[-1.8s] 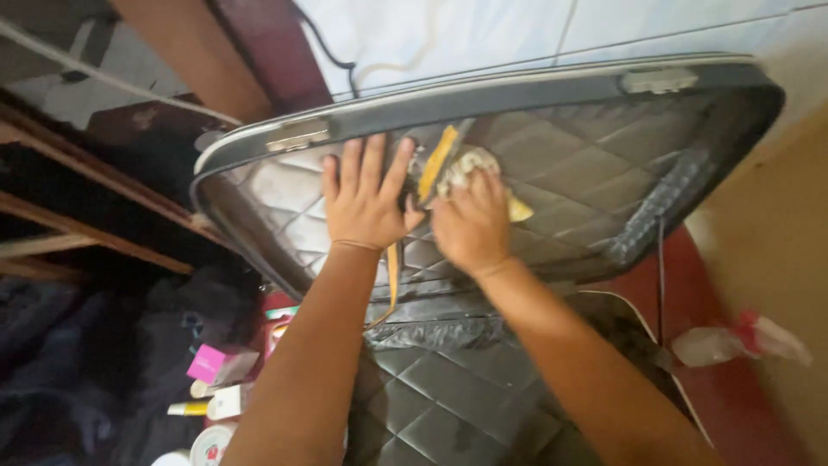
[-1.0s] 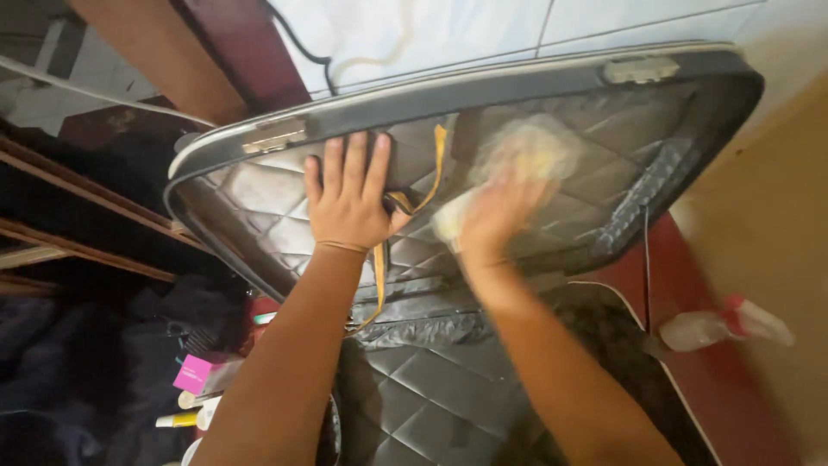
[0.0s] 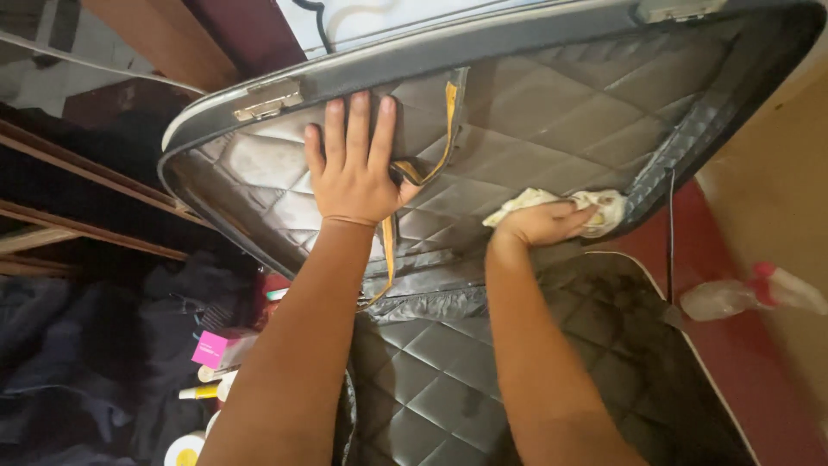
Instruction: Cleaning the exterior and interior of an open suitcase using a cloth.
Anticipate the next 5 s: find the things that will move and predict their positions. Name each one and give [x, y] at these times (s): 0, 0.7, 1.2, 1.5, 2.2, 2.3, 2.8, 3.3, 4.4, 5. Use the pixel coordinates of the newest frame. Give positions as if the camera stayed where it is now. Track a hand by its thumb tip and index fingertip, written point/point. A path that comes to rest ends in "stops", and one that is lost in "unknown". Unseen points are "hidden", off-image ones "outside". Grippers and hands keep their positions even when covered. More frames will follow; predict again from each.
cream cloth with yellow stripes: [563, 210] [542, 225] [541, 377] [478, 392] [458, 390] [456, 381] [459, 390] [459, 364] [402, 389] [433, 377]
left hand: [420, 158]/[386, 99] [392, 203]/[391, 151] [445, 363]/[454, 332] [435, 371]/[453, 349] [451, 425]/[438, 352] [444, 399]/[437, 348] [437, 375]/[405, 347] [359, 341]/[365, 334] [306, 357]/[336, 330] [302, 326]/[327, 311]
right hand: [574, 205]/[595, 205] [553, 169]/[545, 184] [565, 325]/[492, 307] [505, 362]/[470, 335] [501, 354]/[494, 322] [493, 350]/[488, 318] [466, 367]/[457, 347] [532, 319]/[525, 302] [474, 370]/[452, 324] [549, 314]/[538, 269]

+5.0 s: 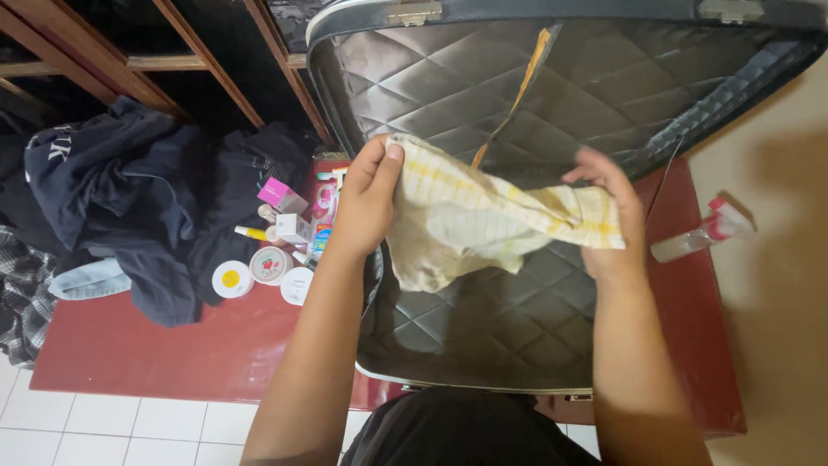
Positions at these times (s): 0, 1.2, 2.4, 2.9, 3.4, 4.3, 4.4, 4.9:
cream cloth with yellow stripes: [479, 220] [532, 204] [479, 280] [491, 277] [532, 270] [429, 241] [426, 256] [511, 294]
left hand: [396, 148]/[413, 146] [403, 174]/[410, 167] [467, 312]/[463, 275] [461, 303]/[449, 265] [433, 324]/[424, 281] [394, 324]/[392, 313] [397, 325]/[394, 308] [441, 340]/[428, 304]
right hand: [579, 194]/[580, 159] [682, 250]/[675, 207] [469, 297]/[475, 267] [485, 288]/[504, 258] [509, 273]/[518, 241] [390, 265]/[387, 241] [385, 284]/[389, 255] [472, 302]/[484, 274]

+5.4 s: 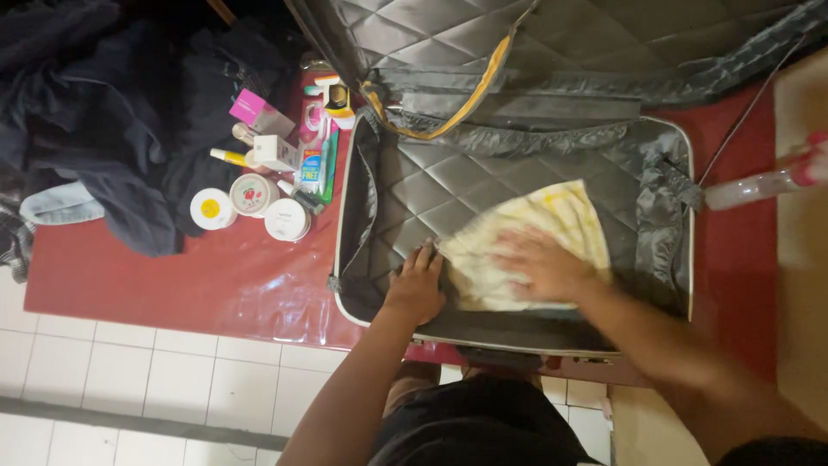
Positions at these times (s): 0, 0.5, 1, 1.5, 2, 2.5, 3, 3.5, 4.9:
cream cloth with yellow stripes: [530, 249] [573, 227] [431, 206] [508, 243] [602, 205] [499, 236] [447, 262] [393, 203] [586, 282]
left hand: [441, 300]/[437, 252] [416, 288]/[421, 262] [422, 271]/[399, 238] [416, 308]/[424, 251] [420, 302]/[432, 249] [421, 301]/[428, 266] [398, 262]/[386, 226] [342, 254]/[312, 220] [537, 289]/[539, 240]
right hand: [514, 269]/[507, 232] [532, 265]/[535, 224] [416, 272]/[393, 250] [507, 274]/[484, 244] [545, 217]/[567, 184] [461, 271]/[456, 233] [400, 276]/[397, 252] [361, 194]/[371, 190] [655, 294]/[594, 260]

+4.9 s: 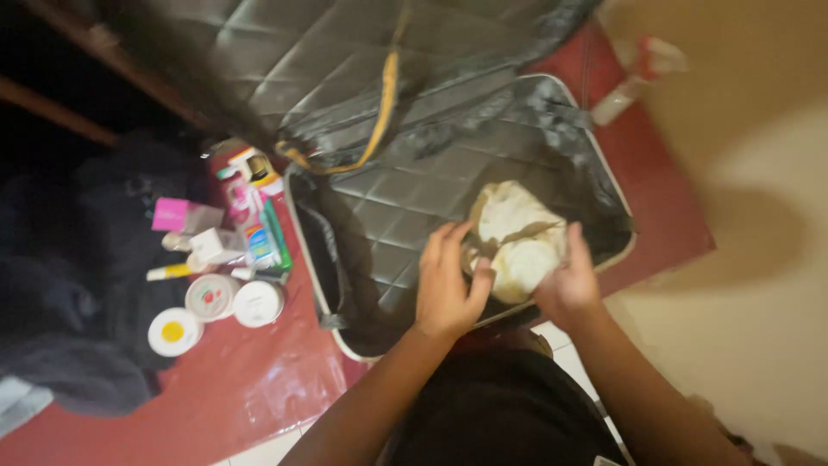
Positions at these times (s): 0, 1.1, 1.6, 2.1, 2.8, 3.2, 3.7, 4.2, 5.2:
cream cloth with yellow stripes: [520, 239] [599, 180] [622, 224] [618, 227] [613, 201] [636, 230] [622, 227] [631, 244] [556, 304]
left hand: [484, 263]/[466, 222] [598, 194]/[572, 188] [582, 187]/[591, 189] [588, 181]/[590, 180] [582, 196]/[578, 193] [572, 266]/[545, 246] [558, 310]/[527, 281] [494, 329]/[478, 301] [459, 333]/[496, 327]
right hand: [572, 223]/[518, 219] [595, 160]/[589, 141] [625, 205]/[610, 187] [614, 201]/[596, 194] [599, 201]/[602, 167] [625, 243]/[613, 213] [631, 254]/[618, 230] [623, 254]/[620, 236] [541, 325]/[527, 302]

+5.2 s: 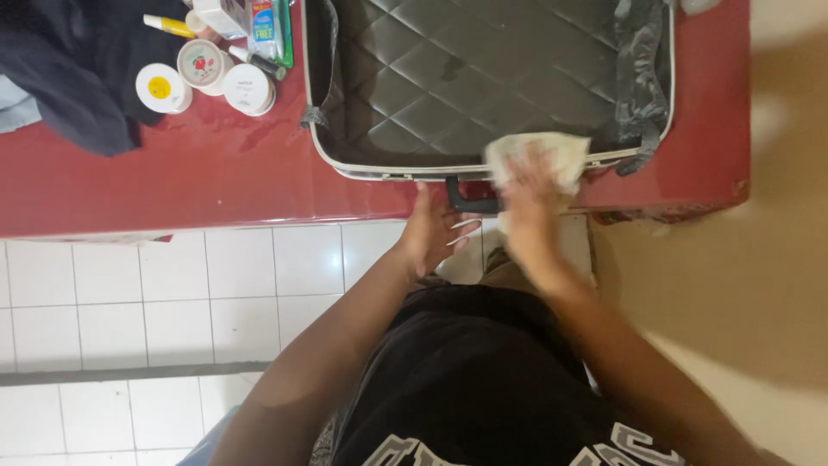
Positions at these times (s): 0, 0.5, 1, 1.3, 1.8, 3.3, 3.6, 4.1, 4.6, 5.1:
cream cloth with yellow stripes: [536, 168] [472, 202] [474, 172] [430, 174] [448, 176] [579, 156] [551, 169] [627, 153] [644, 142] [608, 161]
left hand: [426, 182]/[469, 197] [413, 186]/[460, 194] [346, 180]/[386, 188] [305, 180]/[357, 170] [342, 182]/[373, 175] [432, 214]/[421, 161] [478, 206]/[471, 159] [519, 204]/[516, 150] [537, 204]/[528, 155] [516, 220]/[519, 157]
right hand: [511, 188]/[505, 157] [460, 236]/[453, 213] [424, 170]/[428, 147] [378, 186]/[376, 168] [415, 177]/[417, 168] [553, 170]/[561, 155] [548, 186]/[549, 154] [618, 171]/[621, 135] [609, 170]/[617, 146] [573, 190]/[578, 161]

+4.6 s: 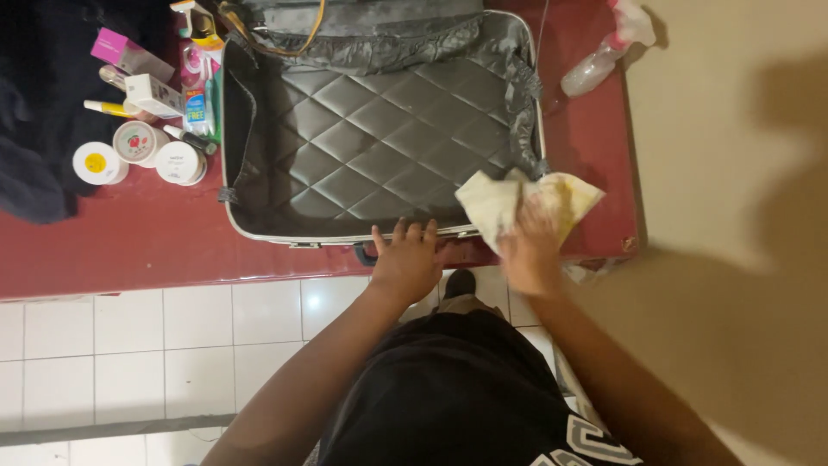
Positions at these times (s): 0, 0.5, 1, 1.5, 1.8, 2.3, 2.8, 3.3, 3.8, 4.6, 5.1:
cream cloth with yellow stripes: [528, 207] [497, 224] [389, 245] [348, 247] [361, 244] [315, 237] [343, 237] [346, 241] [349, 240] [344, 231] [397, 233]
left hand: [437, 265]/[428, 220] [419, 280]/[415, 223] [276, 288]/[263, 237] [242, 294]/[212, 239] [267, 300]/[247, 244] [261, 290]/[243, 236] [291, 252]/[288, 232] [292, 254]/[285, 243] [292, 250]/[291, 242] [281, 262]/[280, 232] [346, 262]/[335, 214]
right hand: [501, 232]/[507, 210] [469, 251]/[472, 224] [352, 262]/[357, 229] [343, 260]/[348, 240] [308, 258]/[325, 236] [284, 266]/[287, 237] [294, 255]/[314, 231] [292, 247]/[315, 233] [296, 253]/[317, 240] [311, 243]/[327, 234] [375, 246]/[384, 229]

